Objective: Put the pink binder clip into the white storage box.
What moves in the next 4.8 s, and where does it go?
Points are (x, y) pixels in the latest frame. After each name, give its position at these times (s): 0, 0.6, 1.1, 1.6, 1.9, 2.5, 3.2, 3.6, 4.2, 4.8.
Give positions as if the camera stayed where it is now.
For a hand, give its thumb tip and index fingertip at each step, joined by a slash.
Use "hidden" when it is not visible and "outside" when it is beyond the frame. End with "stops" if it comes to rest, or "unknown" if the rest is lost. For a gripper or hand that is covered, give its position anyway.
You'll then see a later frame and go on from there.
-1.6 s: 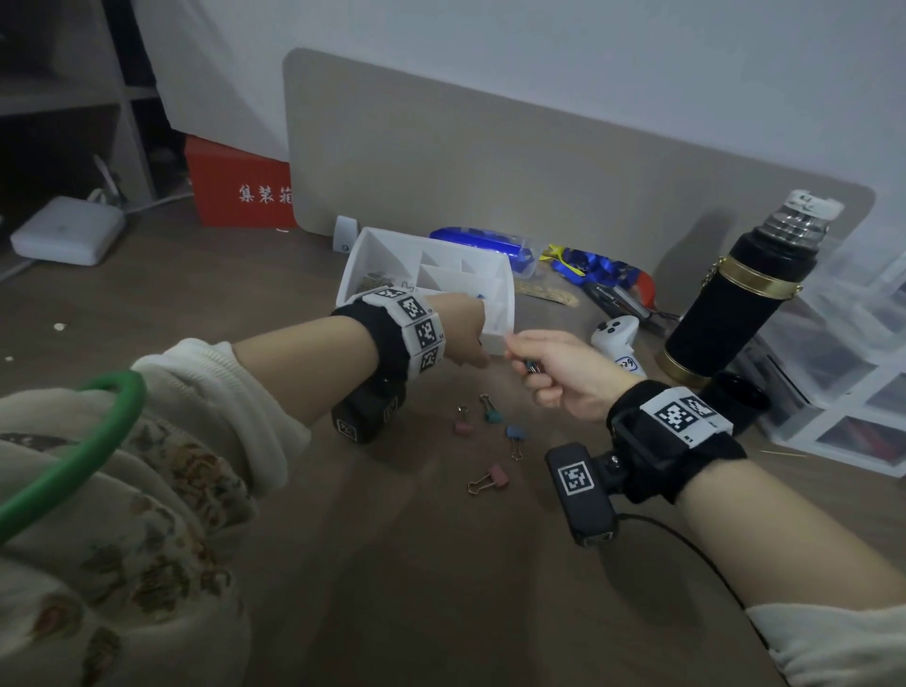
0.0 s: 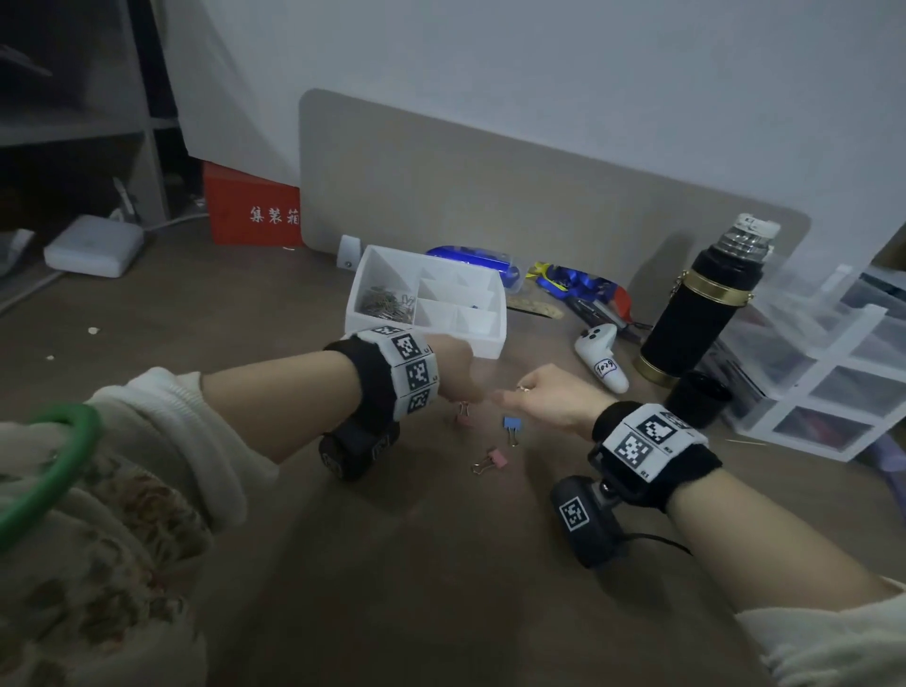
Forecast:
pink binder clip: (494, 459) (494, 459) (494, 459) (494, 459) (494, 459) hidden hidden (429, 291) hidden hidden
blue binder clip: (511, 425) (519, 430) (506, 379) (510, 369) (528, 364) hidden hidden hidden hidden hidden
teal binder clip: hidden hidden (524, 390) (528, 380) (538, 381) (537, 387) (506, 323) hidden hidden hidden
left hand: (479, 394)/(449, 395) (476, 414)/(452, 409) unknown
right hand: (489, 391)/(537, 398) (506, 409)/(520, 437) (498, 367)/(501, 389) (512, 365)/(511, 378) (530, 360)/(524, 371) (502, 364)/(523, 374) (489, 309)/(494, 313) (461, 280)/(457, 284) (444, 303)/(453, 300) (505, 283)/(503, 297)

